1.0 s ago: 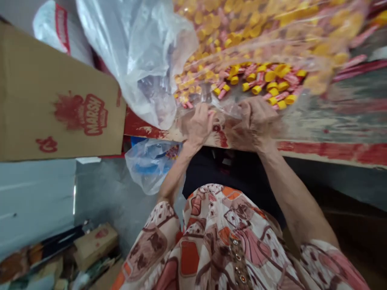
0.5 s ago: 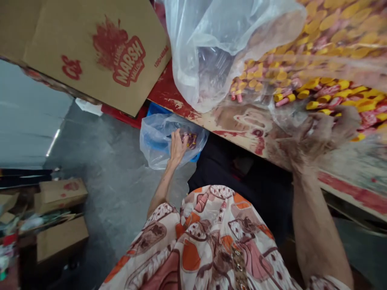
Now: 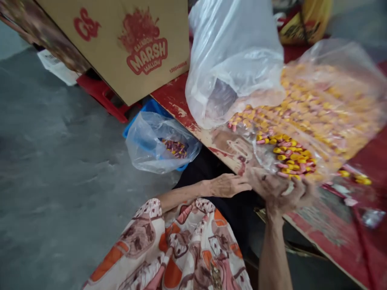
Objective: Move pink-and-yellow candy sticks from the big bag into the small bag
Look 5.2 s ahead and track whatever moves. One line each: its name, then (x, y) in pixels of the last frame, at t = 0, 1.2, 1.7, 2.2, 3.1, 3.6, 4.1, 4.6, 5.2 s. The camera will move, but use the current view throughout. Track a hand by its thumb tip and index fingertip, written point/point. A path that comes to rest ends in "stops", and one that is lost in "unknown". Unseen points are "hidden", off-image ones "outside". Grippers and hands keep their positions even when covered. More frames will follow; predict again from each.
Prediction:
pink-and-yellow candy stick: hidden hidden hidden hidden hidden (276, 149) (253, 131) (247, 153) (244, 155)
right hand: (284, 183)/(288, 177) (285, 176)/(283, 175) (286, 172)/(285, 176) (289, 182)/(283, 177) (294, 146)/(288, 147) (277, 143)/(276, 146) (262, 131)/(255, 137) (268, 117)/(243, 132) (265, 129)/(247, 135)

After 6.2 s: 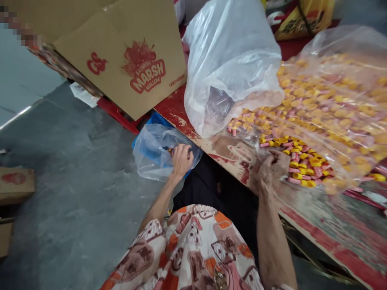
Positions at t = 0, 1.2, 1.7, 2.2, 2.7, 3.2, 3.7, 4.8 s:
pink-and-yellow candy stick: hidden (263, 145) (261, 162) (250, 165) (237, 154) (229, 146) hidden hidden
left hand: (189, 151)/(192, 147) (231, 129)/(227, 129) (258, 154)/(251, 154) (254, 158)/(245, 159) (236, 146)/(234, 146) (234, 146)/(232, 136) (238, 149)/(235, 146) (231, 143)/(232, 143)
right hand: (271, 157)/(266, 154) (259, 143)/(258, 148) (279, 129)/(252, 138) (272, 134)/(245, 140) (262, 144)/(260, 138) (267, 144)/(263, 142) stops

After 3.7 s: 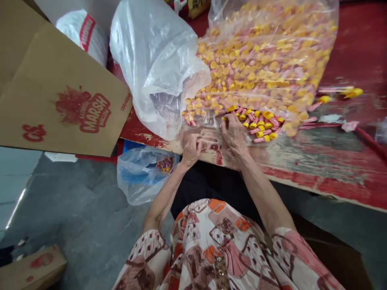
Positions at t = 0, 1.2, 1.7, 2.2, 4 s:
left hand: (202, 139)/(199, 137) (193, 137)/(195, 136) (174, 115)/(174, 107) (174, 117)/(170, 115) unknown

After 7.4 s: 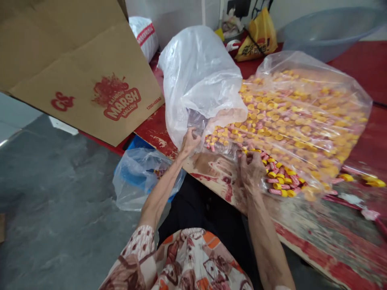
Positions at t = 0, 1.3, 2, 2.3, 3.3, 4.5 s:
pink-and-yellow candy stick: (243, 153) (230, 175) hidden hidden (192, 135) (210, 170)
left hand: (201, 135)/(197, 130) (236, 175)/(228, 172) (220, 165)/(227, 161) (219, 168)/(226, 162) (196, 128)/(197, 126) (225, 155)/(221, 156)
right hand: (243, 150)/(245, 156) (245, 143)/(225, 152) (245, 156)/(245, 144) (250, 149)/(247, 137) (239, 159)/(235, 154) (238, 147)/(231, 152)

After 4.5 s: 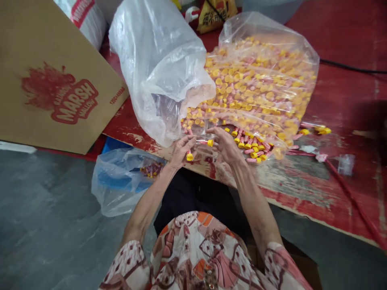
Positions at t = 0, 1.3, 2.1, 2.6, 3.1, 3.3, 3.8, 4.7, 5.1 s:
pink-and-yellow candy stick: (206, 143) (164, 174) hidden hidden hidden hidden hidden hidden hidden
pink-and-yellow candy stick: hidden hidden hidden (219, 135) (221, 135) (221, 135) (207, 137) (211, 158) (209, 158)
left hand: (199, 137)/(198, 139) (163, 157)/(163, 158) (186, 137)/(192, 134) (181, 104)/(177, 104) (177, 111)/(170, 114) (167, 117)/(164, 119) (208, 139)/(202, 132) (208, 148)/(206, 138) (209, 148)/(205, 134)
right hand: (209, 126)/(206, 133) (218, 138)/(215, 136) (216, 140)/(221, 139) (219, 133)/(222, 138) (217, 135)/(220, 138) (220, 135)/(221, 138) (212, 129)/(214, 136) (204, 121)/(199, 136) (198, 130)/(195, 139)

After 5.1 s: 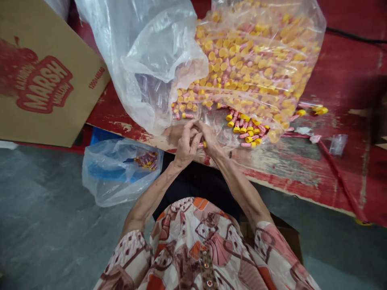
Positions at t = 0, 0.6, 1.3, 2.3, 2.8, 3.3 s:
pink-and-yellow candy stick: (202, 145) hidden hidden (186, 141) (200, 152) (199, 156)
pink-and-yellow candy stick: hidden hidden (213, 124) (202, 127) (210, 138) (204, 141)
right hand: (190, 115)/(188, 126) (219, 118)/(213, 115) (210, 121)/(210, 119) (203, 114)/(204, 118) (215, 97)/(197, 116) unknown

